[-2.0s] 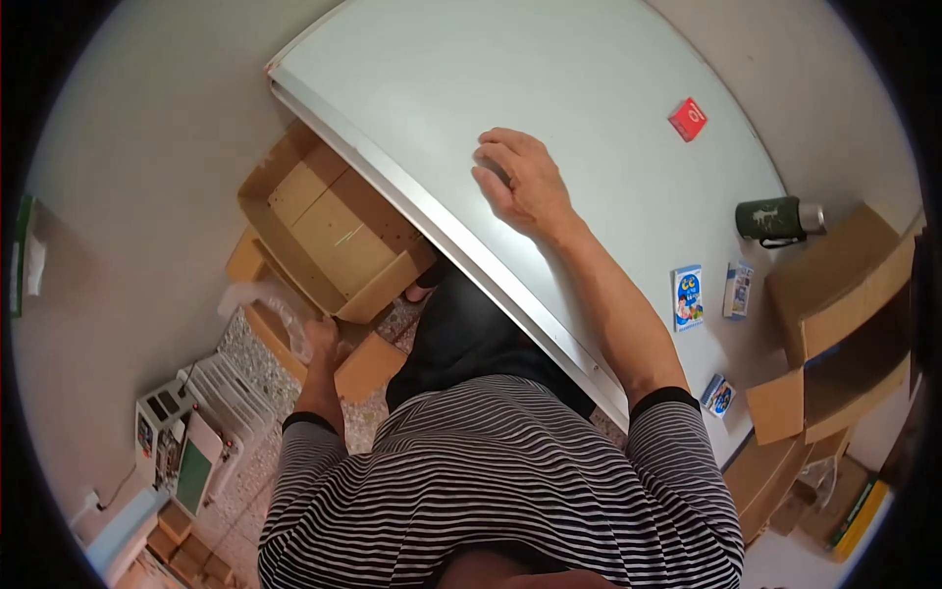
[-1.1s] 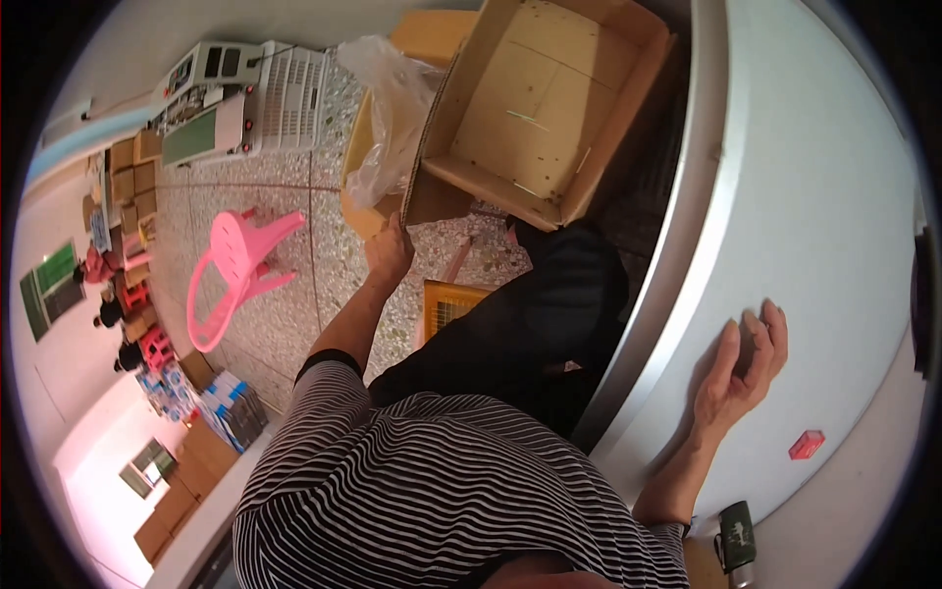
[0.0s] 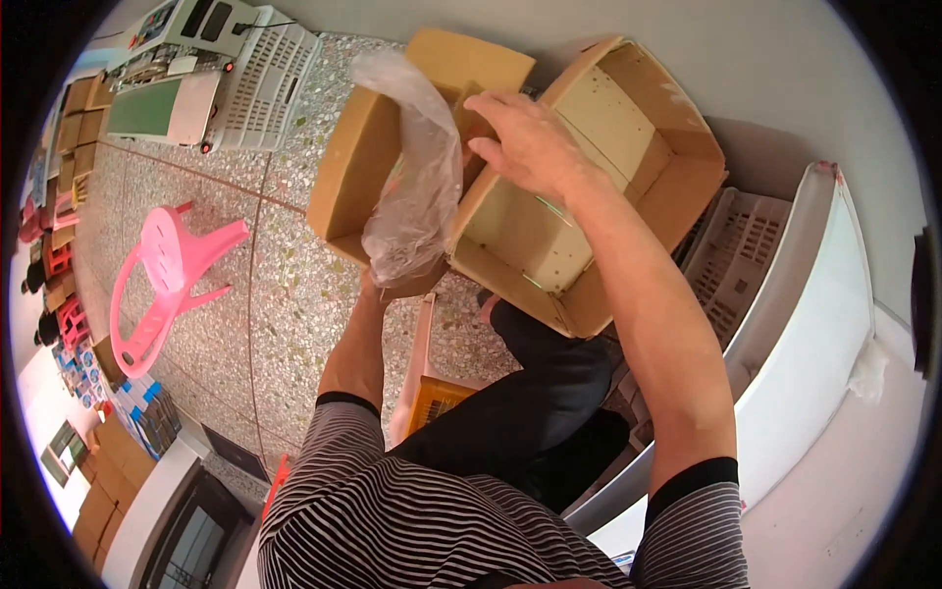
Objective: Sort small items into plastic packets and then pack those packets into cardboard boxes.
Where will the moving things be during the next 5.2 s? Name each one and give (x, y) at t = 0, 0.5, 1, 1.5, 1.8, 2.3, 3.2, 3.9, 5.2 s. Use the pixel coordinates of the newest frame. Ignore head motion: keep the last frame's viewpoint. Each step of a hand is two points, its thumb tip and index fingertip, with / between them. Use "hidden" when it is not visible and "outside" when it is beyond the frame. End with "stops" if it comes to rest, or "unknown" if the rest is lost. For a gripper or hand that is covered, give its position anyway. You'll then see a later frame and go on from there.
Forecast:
cardboard box with red lettering: (405, 162) (248, 210) (150, 372) hidden hidden (818, 559) (842, 466) (850, 416) (836, 450)
large clear plastic bag: (415, 177) (260, 253) hidden hidden hidden hidden (882, 455) (872, 435) (770, 472)
left hand: (372, 249)/(387, 238) (258, 329)/(262, 320) (266, 446)/(259, 390) outside/(532, 537) outside (769, 566)/(776, 567) (891, 361)/(892, 279) (875, 339)/(882, 313) (814, 393)/(817, 384)
right hand: (481, 138)/(475, 100) (443, 157)/(458, 110) (291, 565)/(329, 418) outside unknown

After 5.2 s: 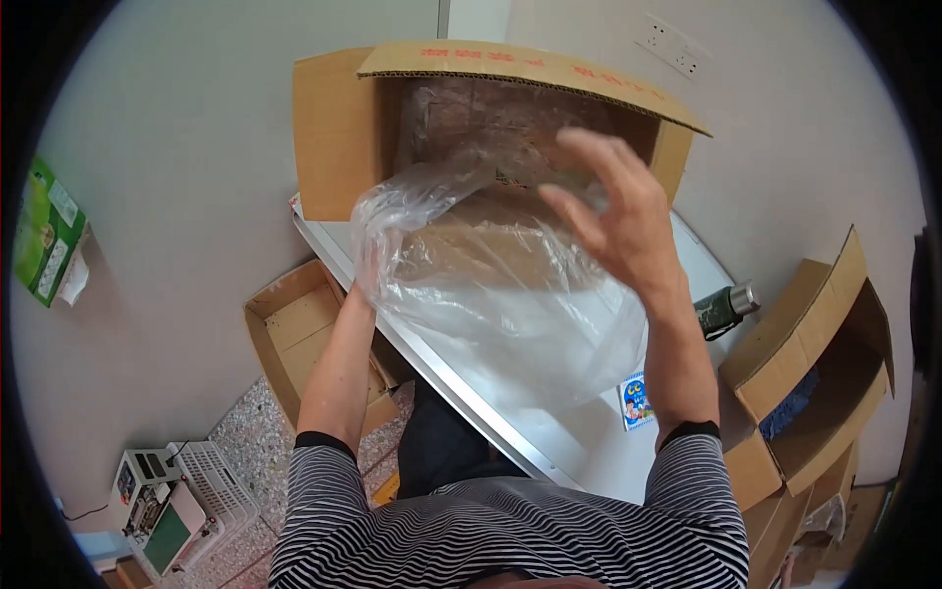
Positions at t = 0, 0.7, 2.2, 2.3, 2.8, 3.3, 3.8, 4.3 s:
cardboard box with red lettering: (500, 155) (478, 154) (508, 179) (500, 172) (498, 173) (507, 178) stops
large clear plastic bag: (500, 243) (491, 241) (520, 285) (514, 281) (515, 282) (503, 288) (498, 276) (513, 285)
left hand: (394, 231)/(405, 220) (368, 253)/(386, 234) (437, 290)/(410, 247) (470, 253)/(449, 210) (424, 191)/(416, 190) (414, 150)/(400, 162) (361, 126)/(344, 125) (394, 145)/(374, 127)
right hand: (557, 192)/(568, 142) (549, 75)/(540, 52) (564, 106)/(552, 66) (571, 98)/(557, 65) (571, 114)/(568, 53) (504, 232)/(494, 223) (550, 184)/(550, 159) (555, 203)/(551, 193)

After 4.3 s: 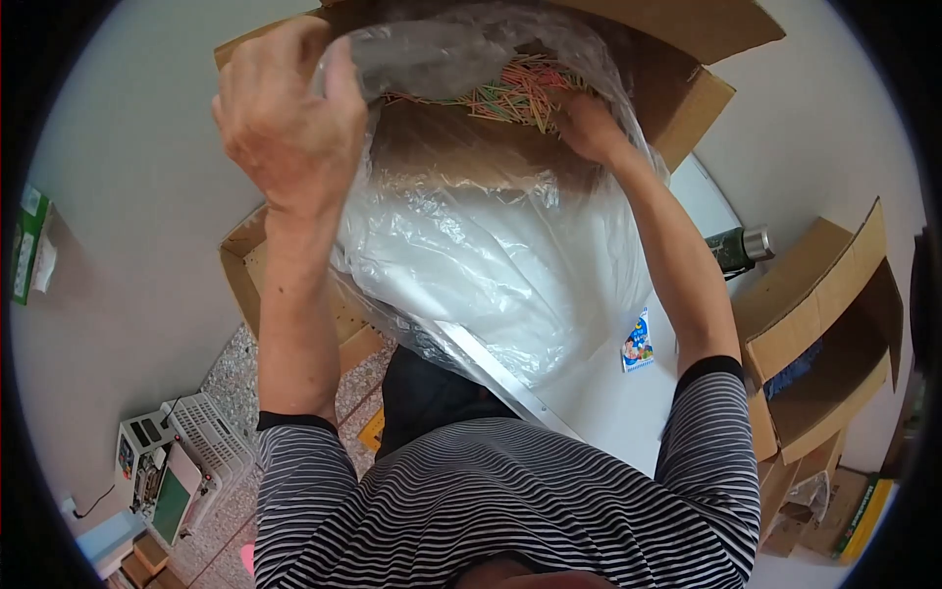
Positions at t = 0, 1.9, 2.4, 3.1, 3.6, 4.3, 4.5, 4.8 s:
large clear plastic bag: (493, 199) (523, 250) stops
small bundle of colored sticks: hidden hidden hidden hidden (552, 168) (585, 237) (561, 252) (567, 257)
left hand: (341, 42)/(315, 22) (546, 172)/(541, 149) (505, 63)/(494, 51) (551, 209)/(559, 174) (494, 142)/(495, 132) (556, 285)/(555, 236) (525, 322)/(531, 274) unknown
right hand: (548, 117)/(544, 106) (552, 104)/(552, 87) (535, 98)/(532, 71) (587, 79)/(581, 72) (545, 149)/(532, 149) (569, 231)/(561, 234) (554, 257)/(554, 251) (557, 263)/(557, 252)

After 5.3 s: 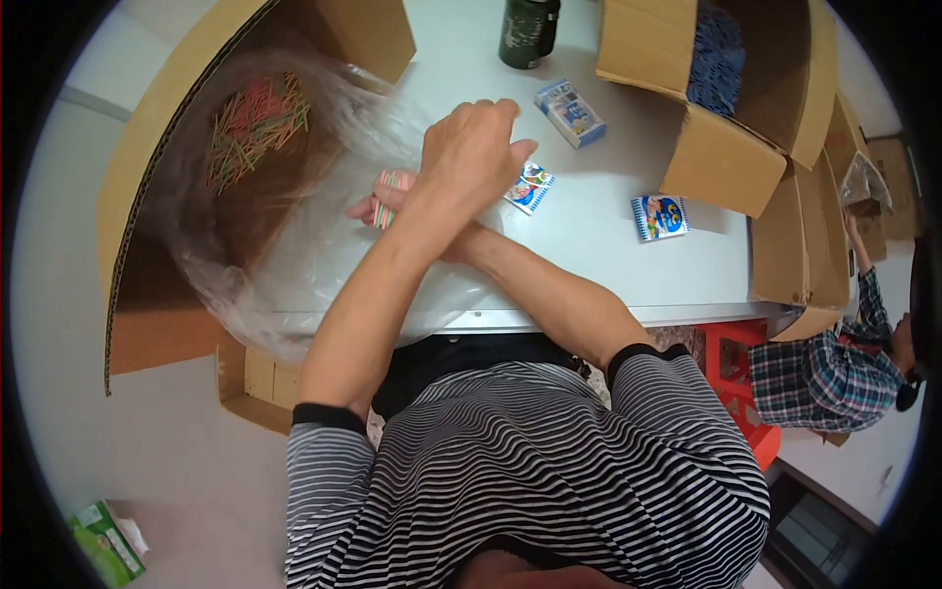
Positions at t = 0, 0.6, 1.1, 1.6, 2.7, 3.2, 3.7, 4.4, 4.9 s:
small bundle of colored sticks: (389, 199) (403, 201) (417, 203) (425, 201) (393, 206) (408, 194) (392, 198) (399, 174) (400, 194)
blue and white CC packet: (527, 186) (533, 179) (342, 257) (354, 237) (353, 227) (348, 233) (358, 239) (380, 249) (376, 234)
left hand: (524, 145)/(506, 117) (540, 175)/(521, 153) (355, 247)/(348, 235) (357, 217)/(354, 209) (345, 212)/(331, 192) (338, 226)/(348, 227) (351, 231)/(360, 228) (379, 250)/(385, 258) (354, 245)/(345, 232)
right hand: (381, 187)/(381, 198) (389, 203)/(390, 208) (410, 182)/(400, 189) (417, 173)/(408, 182) (378, 218)/(386, 230) (383, 179)/(391, 192) (367, 208)/(384, 213) (396, 122)/(379, 151) (407, 166)/(405, 193)

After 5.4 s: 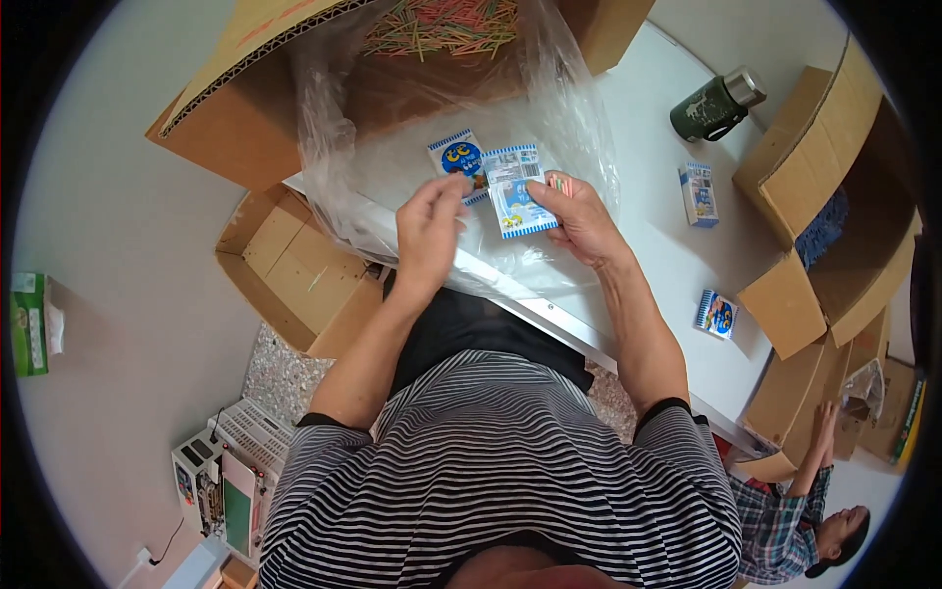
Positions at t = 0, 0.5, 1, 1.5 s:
small bundle of colored sticks: (559, 186) (570, 176) (571, 176) (582, 170)
blue and white CC packet: (520, 190) (499, 197) (509, 204) (509, 214)
left hand: (471, 187)/(471, 178) (501, 204)/(505, 206) (508, 197)/(511, 201) (507, 204)/(500, 217)
right hand: (528, 183)/(530, 199) (556, 160)/(552, 186) (592, 133)/(565, 150) (608, 129)/(581, 149)

